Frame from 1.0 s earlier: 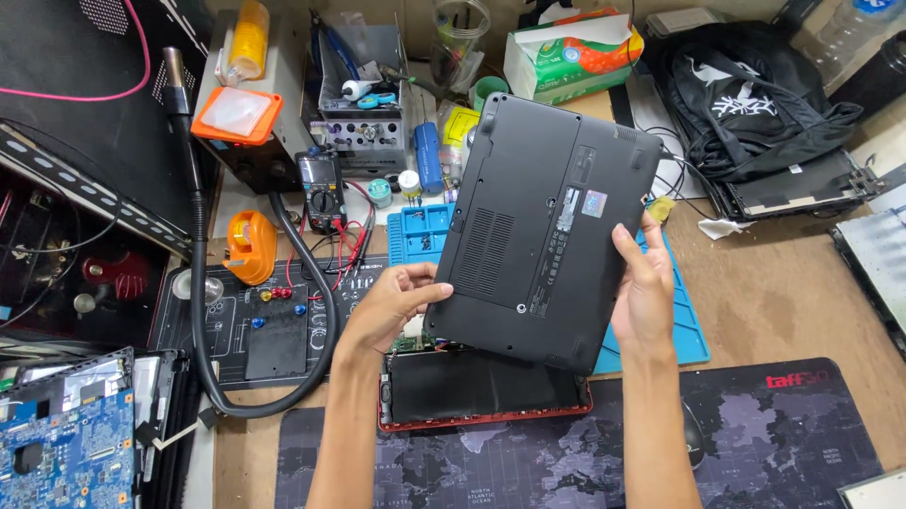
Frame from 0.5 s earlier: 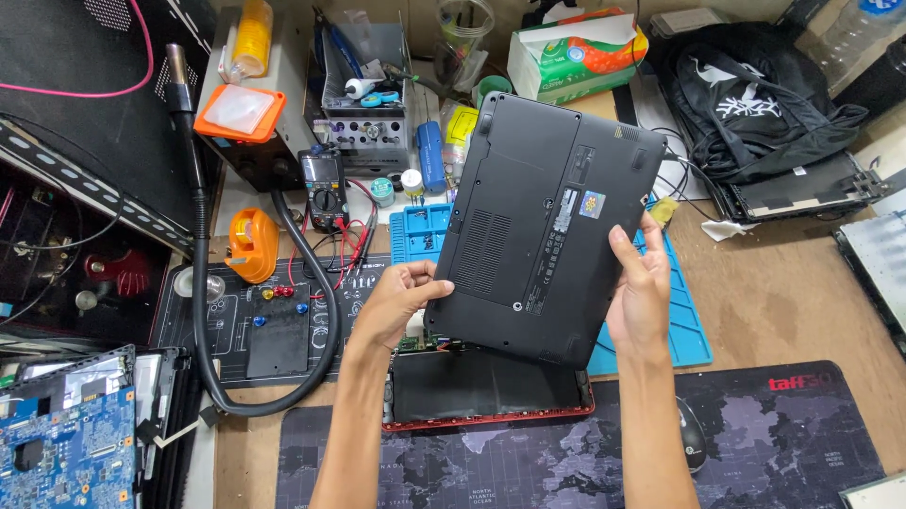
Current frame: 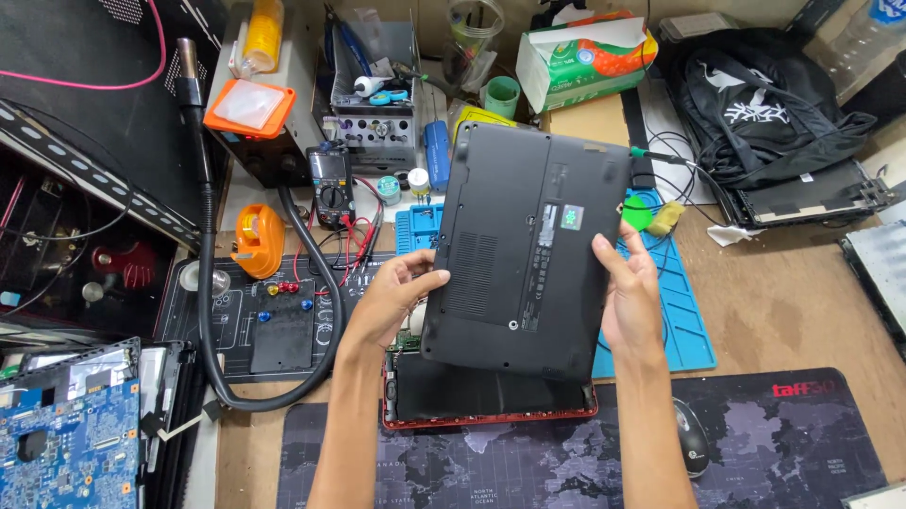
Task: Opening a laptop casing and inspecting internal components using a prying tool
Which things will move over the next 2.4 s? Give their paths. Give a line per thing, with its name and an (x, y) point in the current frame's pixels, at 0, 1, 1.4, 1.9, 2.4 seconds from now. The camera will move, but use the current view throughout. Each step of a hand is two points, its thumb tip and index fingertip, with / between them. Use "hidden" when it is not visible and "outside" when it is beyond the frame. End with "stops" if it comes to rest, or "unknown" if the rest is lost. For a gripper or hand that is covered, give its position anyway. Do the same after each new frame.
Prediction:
black laptop bottom cover: (525, 252) (505, 270) (498, 282) (485, 295) (501, 289)
left hand: (449, 277)/(447, 261) (440, 258)/(436, 246) (420, 249)/(417, 240) (414, 242)/(409, 224) (429, 255)/(397, 209)
right hand: (596, 237)/(604, 214) (572, 247)/(578, 219) (567, 250)/(569, 222) (550, 260)/(548, 232) (568, 255)/(570, 228)

